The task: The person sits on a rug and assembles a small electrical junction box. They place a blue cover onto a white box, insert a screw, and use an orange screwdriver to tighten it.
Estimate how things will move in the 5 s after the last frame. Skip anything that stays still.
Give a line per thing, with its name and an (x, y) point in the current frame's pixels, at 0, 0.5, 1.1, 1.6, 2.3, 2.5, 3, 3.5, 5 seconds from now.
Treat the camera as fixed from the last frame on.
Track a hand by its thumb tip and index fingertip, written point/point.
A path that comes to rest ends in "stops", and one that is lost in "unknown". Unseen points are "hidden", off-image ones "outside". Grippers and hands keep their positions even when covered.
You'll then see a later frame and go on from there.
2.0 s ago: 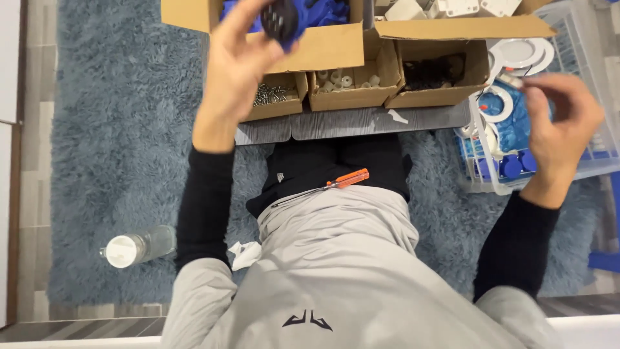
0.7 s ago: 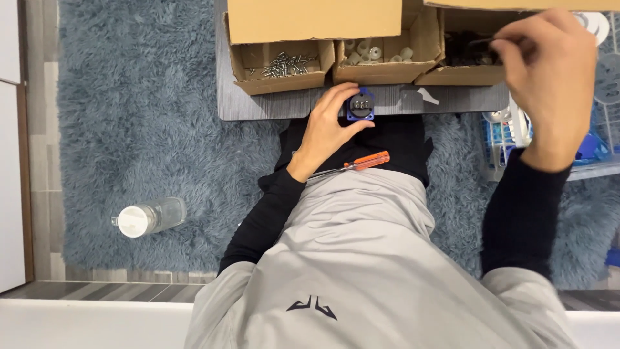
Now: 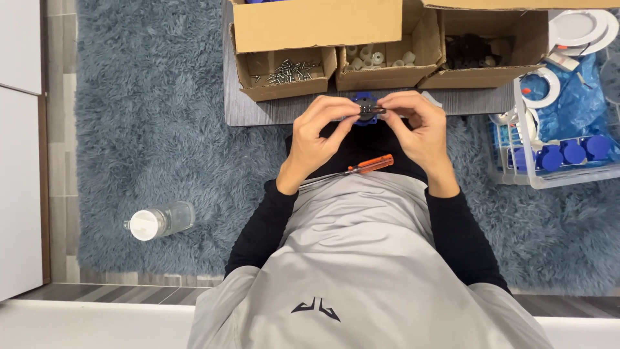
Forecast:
blue socket cover: (365, 107) (365, 107) (365, 112) (364, 111) (365, 112) (365, 112) (363, 113) (363, 113) (346, 127)
black rubber gasket: (370, 111) (369, 107) (365, 108) (365, 107) (365, 110) (365, 110) (363, 112) (363, 113) (351, 127)
left hand: (357, 116)/(362, 110) (354, 115)/(363, 112) (352, 116)/(361, 116) (354, 117)/(362, 116) (352, 124)/(358, 124) (355, 128)/(355, 122) (366, 129)/(358, 93) (367, 130)/(358, 94) (356, 139)/(351, 106)
right hand: (384, 110)/(386, 104) (381, 110)/(381, 109) (376, 114)/(376, 113) (375, 113)/(374, 113) (377, 119)/(375, 121) (377, 120)/(375, 121) (375, 121)/(374, 122) (374, 124)/(374, 124) (519, 18)/outside

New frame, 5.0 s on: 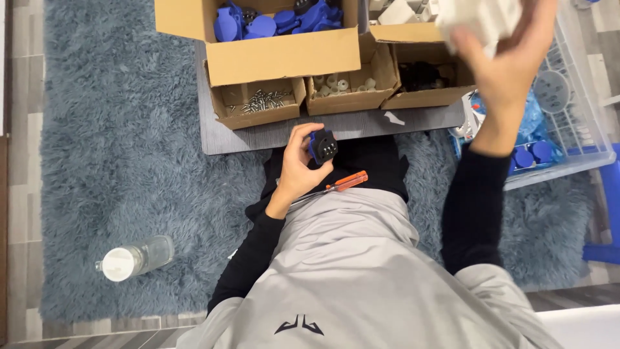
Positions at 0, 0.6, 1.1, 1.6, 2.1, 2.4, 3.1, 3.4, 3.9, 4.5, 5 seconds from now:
blue socket cover: (321, 146) (303, 138) (344, 154) (343, 159) (343, 167) (339, 165) (325, 143) (319, 143) (318, 145) (306, 150) (307, 152)
black rubber gasket: (325, 146) (304, 142) hidden hidden hidden hidden hidden hidden hidden hidden hidden
white junction box: (477, 19) (358, 141) (354, 158) (352, 161) (344, 153) (336, 147) (326, 129) (327, 132) (329, 135) (324, 144) (323, 142)
white cable gland: hidden hidden hidden hidden hidden hidden hidden hidden hidden (364, 133) (343, 143)
left hand: (331, 157)/(323, 128) (299, 143)/(295, 110) (354, 177)/(347, 145) (352, 183)/(351, 158) (347, 174)/(338, 128) (348, 176)/(336, 131) (331, 145)/(321, 121) (325, 142)/(320, 122) (321, 143)/(320, 124) (309, 144)/(314, 125) (312, 145)/(312, 124)
right hand: (453, 47)/outside (347, 159)/(364, 125) (339, 170)/(352, 136) (339, 179)/(350, 143) (334, 183)/(345, 146) (336, 177)/(339, 141) (330, 91)/(345, 99) (319, 86)/(343, 102) (317, 87)/(322, 79) (351, 138)/(360, 125) (343, 151)/(344, 137)

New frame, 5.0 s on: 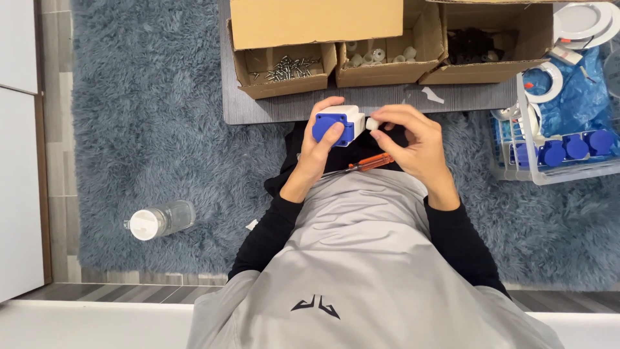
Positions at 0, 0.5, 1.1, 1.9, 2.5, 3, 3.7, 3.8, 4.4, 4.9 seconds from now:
blue socket cover: (331, 130) (339, 133) (359, 142) (345, 111) (357, 100) (356, 95) (351, 84) (350, 83) (352, 94) (352, 94)
white junction box: (349, 120) (349, 119) (356, 121) (341, 113) (349, 110) (350, 107) (342, 109) (340, 109) (346, 111) (346, 111)
orange screwdriver: (358, 167) (358, 167) (358, 167) (354, 169) (374, 167) (312, 87) (254, 66) (258, 66) (349, 103) (369, 125)
small metal screw: hidden hidden hidden hidden hidden hidden hidden hidden (275, 66) (283, 106)
left hand: (337, 123)/(338, 99) (350, 131)/(342, 99) (375, 146)/(351, 103) (361, 129)/(337, 93) (368, 122)/(345, 84) (368, 117)/(338, 82) (362, 115)/(335, 85) (359, 117)/(335, 87) (283, 102)/(271, 87) (283, 105)/(286, 98)
right hand: (371, 132)/(373, 117) (369, 130)/(368, 121) (381, 116)/(378, 123) (368, 174)/(367, 157) (414, 168)/(417, 150) (400, 79)/(426, 62) (301, 70)/(297, 50) (315, 70)/(317, 51) (422, 94)/(449, 86) (442, 115)/(467, 100)

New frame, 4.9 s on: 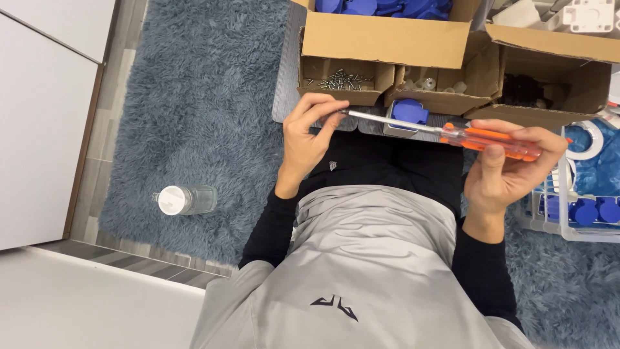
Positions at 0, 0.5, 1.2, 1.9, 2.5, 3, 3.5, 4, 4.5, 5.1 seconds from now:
orange screwdriver: (450, 134) (457, 134) (498, 121) (490, 82) (476, 80) (471, 82) (472, 85) (483, 81) (473, 82) (479, 85)
small metal screw: (343, 111) (344, 117) (378, 132) (423, 124) (423, 123) (420, 124) hidden hidden hidden hidden
left hand: (341, 111)/(346, 105) (338, 121)/(338, 116) (376, 141)/(375, 132) (412, 131)/(413, 112) stops
right hand: (496, 145)/(521, 136) (510, 139)/(527, 132) (557, 117)/(611, 90) (520, 56)/(565, 23) (463, 66)/(487, 66) (461, 74)/(493, 51) (456, 79)/(492, 52) (486, 83)/(480, 33) (447, 74)/(492, 33) (488, 96)/(483, 28)

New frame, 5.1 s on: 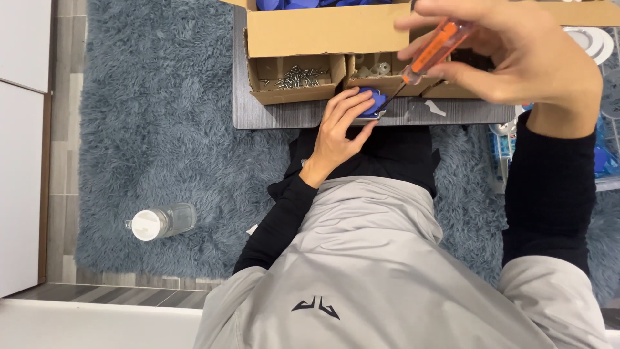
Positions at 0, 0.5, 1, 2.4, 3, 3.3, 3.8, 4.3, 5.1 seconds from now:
orange screwdriver: (415, 71) (414, 72) (416, 72) (411, 74) (406, 77) (404, 75) (418, 82) (316, 68) (312, 66)
left hand: (376, 119)/(373, 101) (377, 119)/(373, 101) (376, 119)/(373, 101) (376, 119)/(373, 102) (376, 120)/(373, 102) (377, 119)/(372, 102) (375, 119)/(370, 105) (373, 121)/(366, 104) (374, 122)/(364, 111)
right hand: (435, 77)/(416, 10) (383, 61)/(425, 9) (434, 70)/(413, 12) (391, 67)/(418, 20) (418, 81)/(410, 29) (398, 75)/(415, 20) (427, 67)/(475, 11) (330, 80)/(336, 53) (323, 77)/(332, 59)

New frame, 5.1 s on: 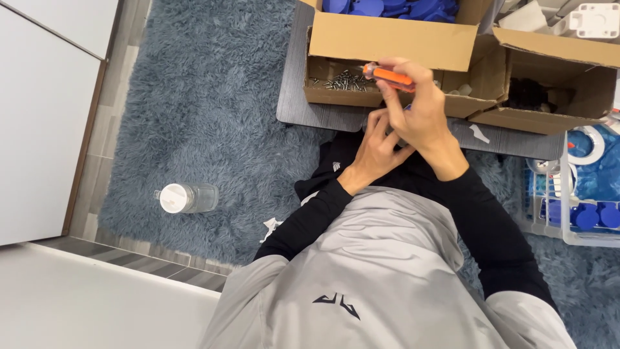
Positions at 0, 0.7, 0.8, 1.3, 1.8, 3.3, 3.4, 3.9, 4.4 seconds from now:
blue socket cover: (414, 115) (415, 122) (416, 124) (416, 124) (416, 124) (419, 127) stops
orange screwdriver: (374, 72) (438, 94) (467, 104) (469, 140) (481, 152) (505, 106) stops
small metal screw: hidden (346, 67) (358, 78) (368, 126) (380, 145) (442, 134) stops
left hand: (416, 137)/(409, 124) (410, 148)/(395, 119) (377, 134)/(370, 114) (368, 133)/(369, 121) (378, 151)/(381, 143) (423, 147)/(418, 120) (421, 149)/(418, 121) stops
right hand: (381, 84)/(396, 67) (465, 103)/(498, 98) (506, 113)/(537, 110) (511, 144)/(539, 138) (525, 154)/(565, 134) (535, 101)/(611, 49) (520, 101)/(596, 47) (493, 69)/(587, 41) (524, 105)/(571, 46)

